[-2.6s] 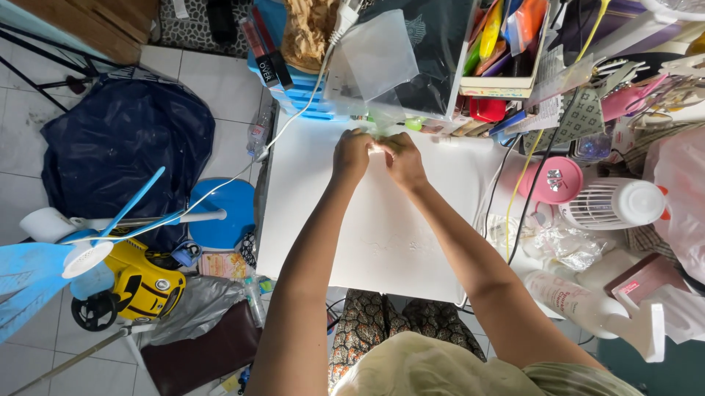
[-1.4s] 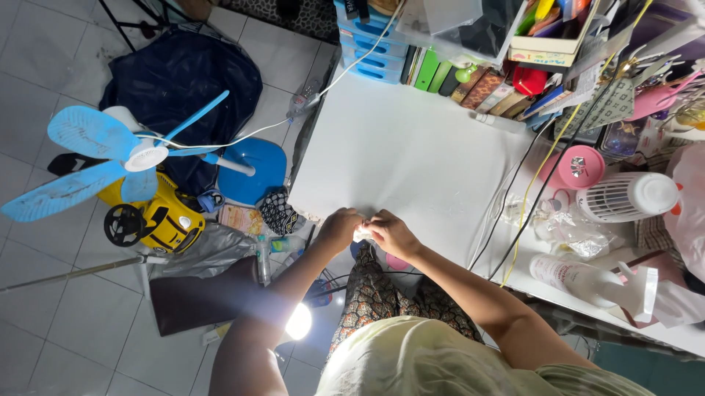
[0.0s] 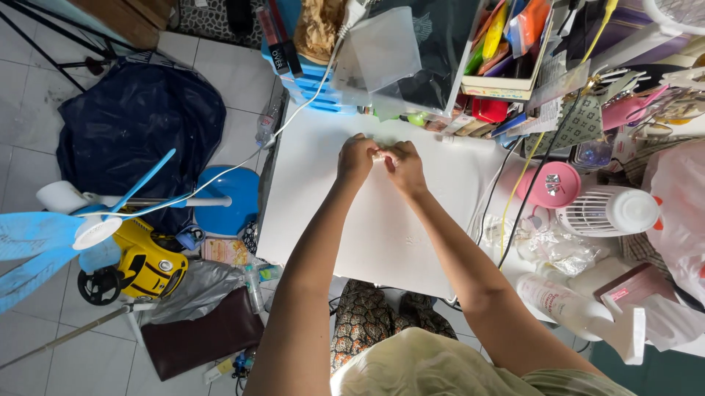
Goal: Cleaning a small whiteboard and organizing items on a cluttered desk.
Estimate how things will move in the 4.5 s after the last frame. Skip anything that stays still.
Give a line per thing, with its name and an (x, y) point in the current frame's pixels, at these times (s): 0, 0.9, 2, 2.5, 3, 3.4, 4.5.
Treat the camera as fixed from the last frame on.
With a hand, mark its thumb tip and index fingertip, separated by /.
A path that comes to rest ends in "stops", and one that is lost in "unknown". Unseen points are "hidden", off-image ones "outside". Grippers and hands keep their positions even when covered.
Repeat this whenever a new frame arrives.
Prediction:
crumpled white tissue: (380, 155) (415, 124) (394, 182) (387, 243) (369, 284) (384, 289) (417, 243)
left hand: (373, 148)/(376, 149) (410, 115)/(411, 111) (385, 174)/(388, 177) (380, 236)/(380, 240) (360, 275)/(365, 277) (381, 286)/(383, 283) (413, 241)/(413, 240)
right hand: (387, 156)/(381, 150) (425, 126)/(418, 116) (408, 183)/(394, 170) (398, 243)/(386, 236) (377, 287)/(369, 279) (392, 292)/(385, 282) (423, 241)/(416, 234)

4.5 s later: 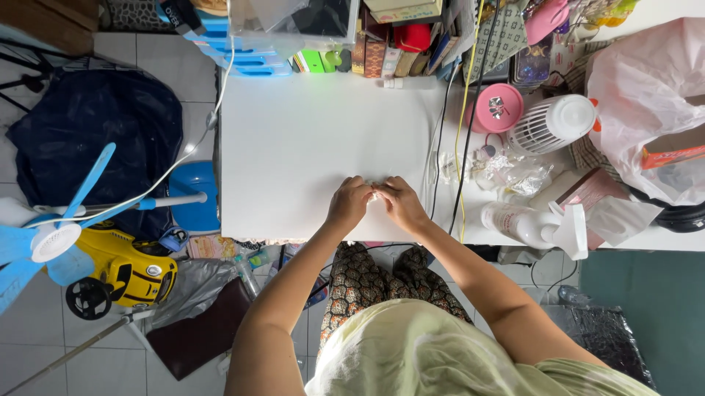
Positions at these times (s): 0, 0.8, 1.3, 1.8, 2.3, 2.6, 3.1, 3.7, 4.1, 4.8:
crumpled white tissue: (374, 195) (378, 104) (376, 74) (387, 77) (396, 118) (396, 161) (397, 220) (412, 228) (417, 200) (406, 101)
left hand: (371, 194)/(371, 193) (375, 102)/(374, 101) (371, 72)/(373, 70) (380, 73)/(386, 68) (387, 115)/(390, 117) (389, 156)/(391, 159) (391, 213)/(393, 215) (405, 222)/(409, 223) (412, 196)/(416, 194) (397, 98)/(404, 93)
right hand: (380, 192)/(372, 186) (385, 101)/(376, 92) (380, 70)/(377, 63) (392, 72)/(387, 65) (402, 115)/(396, 109) (403, 159)/(397, 153) (402, 216)/(398, 214) (421, 228)/(414, 221) (427, 199)/(419, 193) (415, 97)/(407, 88)

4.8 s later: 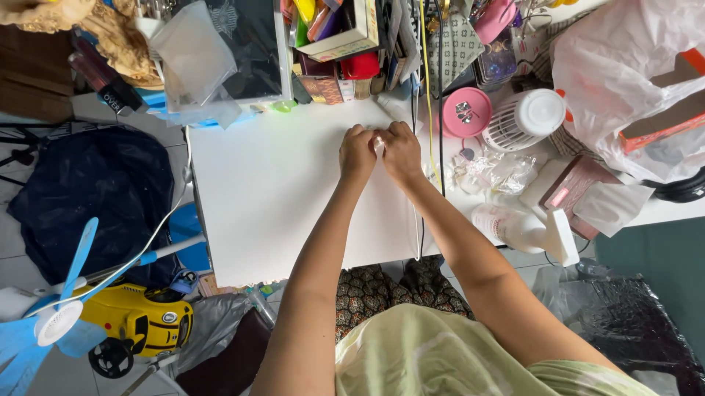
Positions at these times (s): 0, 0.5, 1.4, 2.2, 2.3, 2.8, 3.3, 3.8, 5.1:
crumpled white tissue: (379, 144) (380, 121) (379, 128) (379, 128) (379, 128) (379, 128) (360, 111) (365, 97) (378, 208)
small white spray bottle: (392, 108) (392, 108) (396, 137) (469, 130) (468, 128) (463, 112) stops
left hand: (370, 139)/(376, 134) (371, 119)/(374, 114) (416, 143)/(412, 127) (493, 137)/(492, 116) (491, 136)/(489, 112) (420, 130)/(420, 114) (359, 126)/(361, 117) (365, 106)/(367, 105) (376, 206)/(377, 208)
right hand: (386, 140)/(376, 133) (391, 124)/(389, 106) (412, 170)/(403, 149) (444, 173)/(481, 137) (445, 174)/(483, 138) (431, 175)/(445, 145) (367, 139)/(363, 116) (368, 124)/(372, 96) (391, 210)/(378, 208)

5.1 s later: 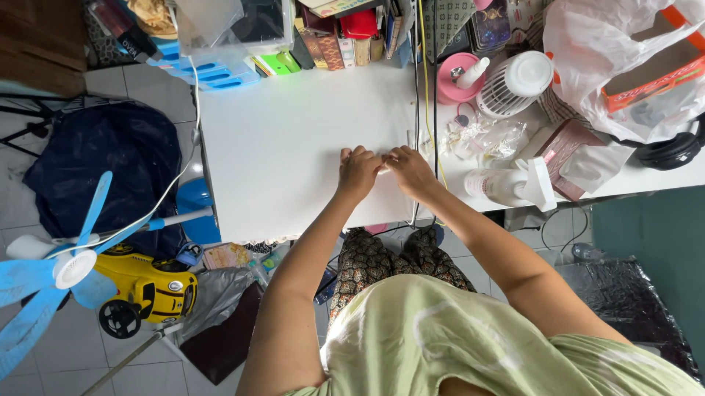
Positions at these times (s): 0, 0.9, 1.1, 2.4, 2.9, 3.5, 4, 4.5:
crumpled white tissue: (382, 165) (392, 230) (387, 231) (363, 147) (358, 221) (470, 185) (678, 95) outside
left hand: (381, 164)/(381, 166) (390, 228)/(388, 227) (384, 233)/(384, 233) (357, 149)/(359, 147) (354, 224)/(350, 224) (466, 183)/(469, 175) (648, 111)/(663, 102) (652, 69)/(667, 51)
right hand: (395, 168)/(382, 165) (401, 225)/(391, 224) (397, 228)/(389, 228) (373, 147)/(362, 145) (367, 223)/(359, 223) (469, 197)/(467, 186) (687, 116)/(703, 95) outside

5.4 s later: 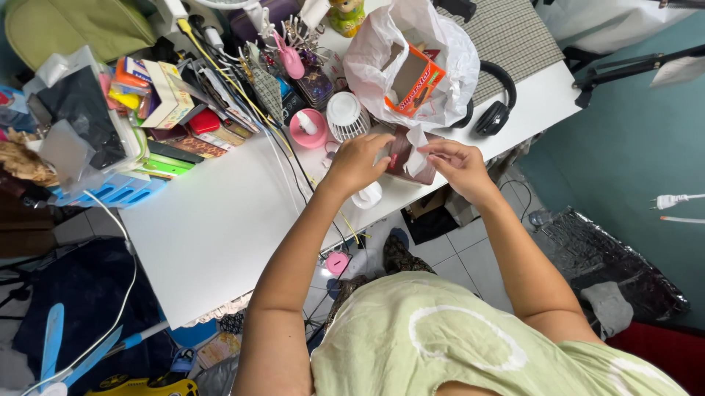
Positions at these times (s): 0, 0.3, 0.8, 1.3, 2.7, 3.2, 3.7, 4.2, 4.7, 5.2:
fresh white tissue sheet: (416, 152) (384, 177) (315, 200) (243, 240) (230, 269) (285, 264) (271, 275) (207, 282) (203, 295) (173, 312)
left hand: (388, 161)/(391, 137) (369, 186)/(367, 157) (291, 231)/(288, 225) (212, 269)/(209, 264) (208, 290)/(202, 288) (235, 290)/(238, 286) (228, 308)/(231, 297) (169, 313)/(157, 308) (169, 321)/(169, 315) (152, 327)/(154, 320)
right hand: (430, 158)/(422, 149) (396, 160)/(388, 164) (296, 185)/(280, 176) (229, 242)/(216, 214) (236, 287)/(193, 328) (271, 270)/(243, 276) (259, 283)/(251, 279) (185, 288)/(176, 289) (192, 305)/(175, 312) (157, 334)/(127, 332)

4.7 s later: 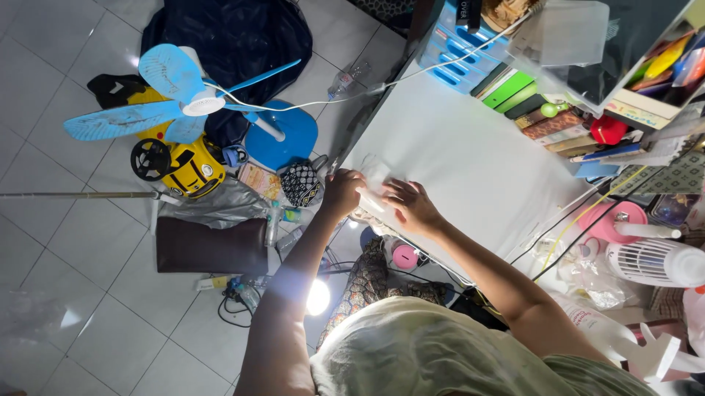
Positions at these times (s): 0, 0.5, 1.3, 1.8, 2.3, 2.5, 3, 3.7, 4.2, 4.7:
fresh white tissue sheet: (373, 196) (344, 178) (355, 180) (356, 162) (376, 114) (388, 138) (414, 64) (459, 96) (439, 115) (369, 178)
left hand: (356, 191)/(363, 189) (328, 171)/(332, 168) (329, 171)/(331, 162) (340, 156)/(344, 148) (353, 132)/(356, 127) (353, 130)/(356, 125) (366, 131)/(367, 123) (379, 123)/(386, 108) (378, 140)/(386, 127) (362, 165)/(367, 152)
right hand: (396, 211)/(382, 200) (349, 193)/(339, 166) (355, 217)/(346, 183) (355, 192)/(349, 159) (369, 133)/(377, 100) (377, 171)/(380, 135) (388, 97)/(405, 61) (425, 117)/(455, 88) (411, 144)/(435, 112) (345, 212)/(358, 171)

